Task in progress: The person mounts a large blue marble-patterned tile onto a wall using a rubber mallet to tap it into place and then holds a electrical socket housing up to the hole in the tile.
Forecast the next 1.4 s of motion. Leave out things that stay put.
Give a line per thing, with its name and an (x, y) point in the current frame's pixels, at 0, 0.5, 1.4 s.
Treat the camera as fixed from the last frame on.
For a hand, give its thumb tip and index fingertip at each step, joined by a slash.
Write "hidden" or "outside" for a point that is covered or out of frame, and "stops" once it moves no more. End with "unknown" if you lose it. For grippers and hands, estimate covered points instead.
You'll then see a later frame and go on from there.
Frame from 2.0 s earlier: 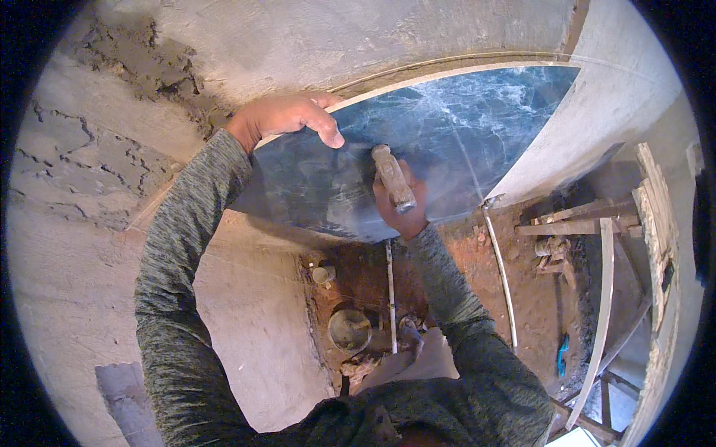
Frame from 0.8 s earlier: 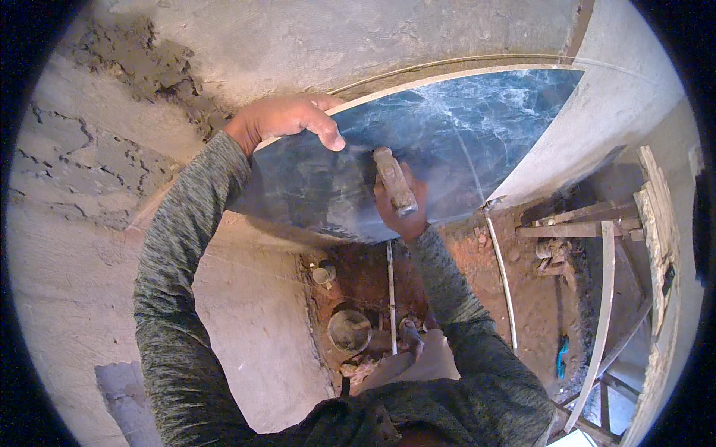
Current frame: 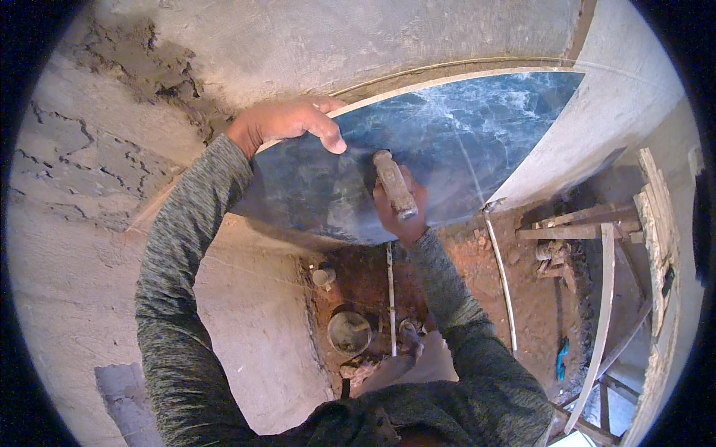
ball-peen hammer with wooden handle: (395, 187) (397, 187) (455, 306)
large blue marble-patterned tile: (393, 164) (393, 166) (388, 181)
right hand: (378, 188)/(380, 173) (375, 190)/(381, 171) (444, 311)/(447, 305)

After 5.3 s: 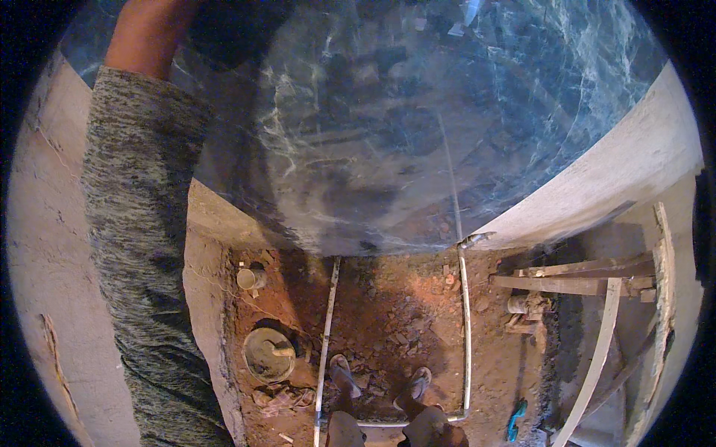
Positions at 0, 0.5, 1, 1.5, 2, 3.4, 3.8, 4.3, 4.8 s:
ball-peen hammer with wooden handle: hidden hidden hidden (430, 339) (430, 133) (397, 103) (405, 101) (404, 102) (404, 96)
large blue marble-patterned tile: hidden hidden (382, 94) (423, 32) (427, 2) outside outside outside outside
right hand: (423, 402)/(424, 392) (424, 393)/(425, 383) (424, 387)/(425, 375) (419, 349)/(427, 328) (394, 135)/(387, 126) (371, 99)/(385, 72) (359, 99)/(397, 43) (356, 107)/(390, 68) (359, 106)/(389, 66)

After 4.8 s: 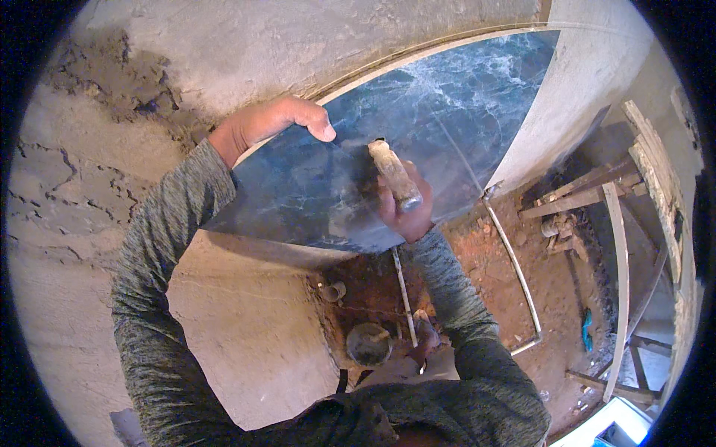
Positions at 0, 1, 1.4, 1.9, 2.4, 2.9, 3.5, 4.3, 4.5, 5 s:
ball-peen hammer with wooden handle: (395, 178) (403, 189) (395, 183) (395, 186) (396, 184) (401, 191) (410, 190) (405, 181) (398, 181) (408, 192)
right hand: (378, 191)/(382, 166) (380, 194)/(381, 167) (383, 191)/(382, 166) (384, 192)/(387, 167) (379, 187)/(381, 170) (381, 188)/(386, 169) (386, 189)/(392, 173) (387, 187)/(392, 166) (393, 191)/(395, 162) (393, 193)/(395, 164)

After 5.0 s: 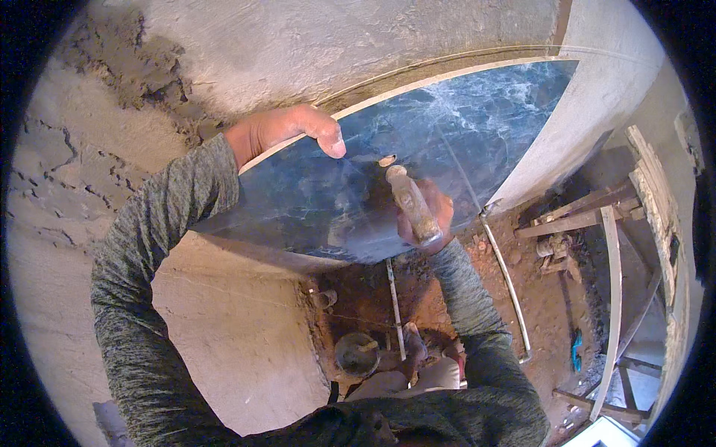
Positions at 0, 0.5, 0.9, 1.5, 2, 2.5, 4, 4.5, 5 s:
ball-peen hammer with wooden handle: (413, 206) (403, 192) (429, 227) (465, 250) (444, 231) (391, 217) (376, 209) stops
large blue marble-patterned tile: (390, 172) (389, 170) (392, 173) (401, 176) (406, 170) stops
left hand: (337, 145)/(339, 154) (317, 161)/(327, 157) (328, 146)/(334, 156) (332, 158)/(340, 171) (331, 158)/(339, 179) (316, 159)/(321, 177) (317, 139)/(346, 150) (316, 136)/(353, 143) (314, 135)/(348, 143)
right hand: (397, 206)/(402, 177) (399, 196)/(399, 174) (407, 231)/(410, 212) (448, 252)/(455, 230) (431, 225)/(419, 227) (386, 203)/(375, 200) (376, 193)/(367, 190) stops

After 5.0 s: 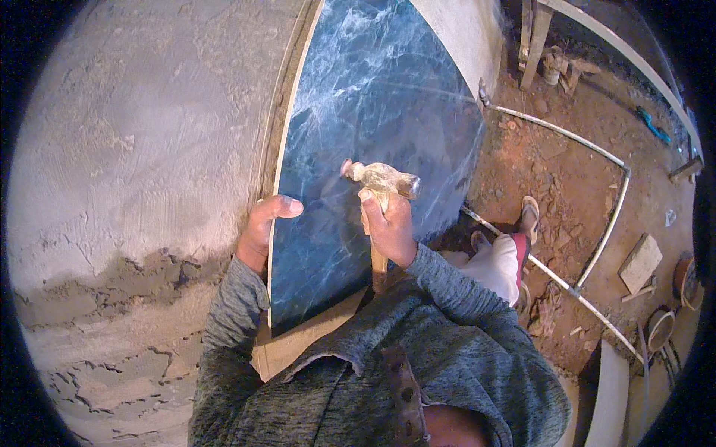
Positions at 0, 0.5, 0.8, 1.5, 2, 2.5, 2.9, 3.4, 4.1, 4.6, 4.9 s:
left hand: (287, 208)/(319, 183) (291, 205)/(322, 186) (291, 207)/(320, 189) (290, 208)/(316, 195) (291, 206)/(315, 196) (292, 207)/(312, 199) (290, 209)/(312, 198) (288, 210)/(312, 194) stops

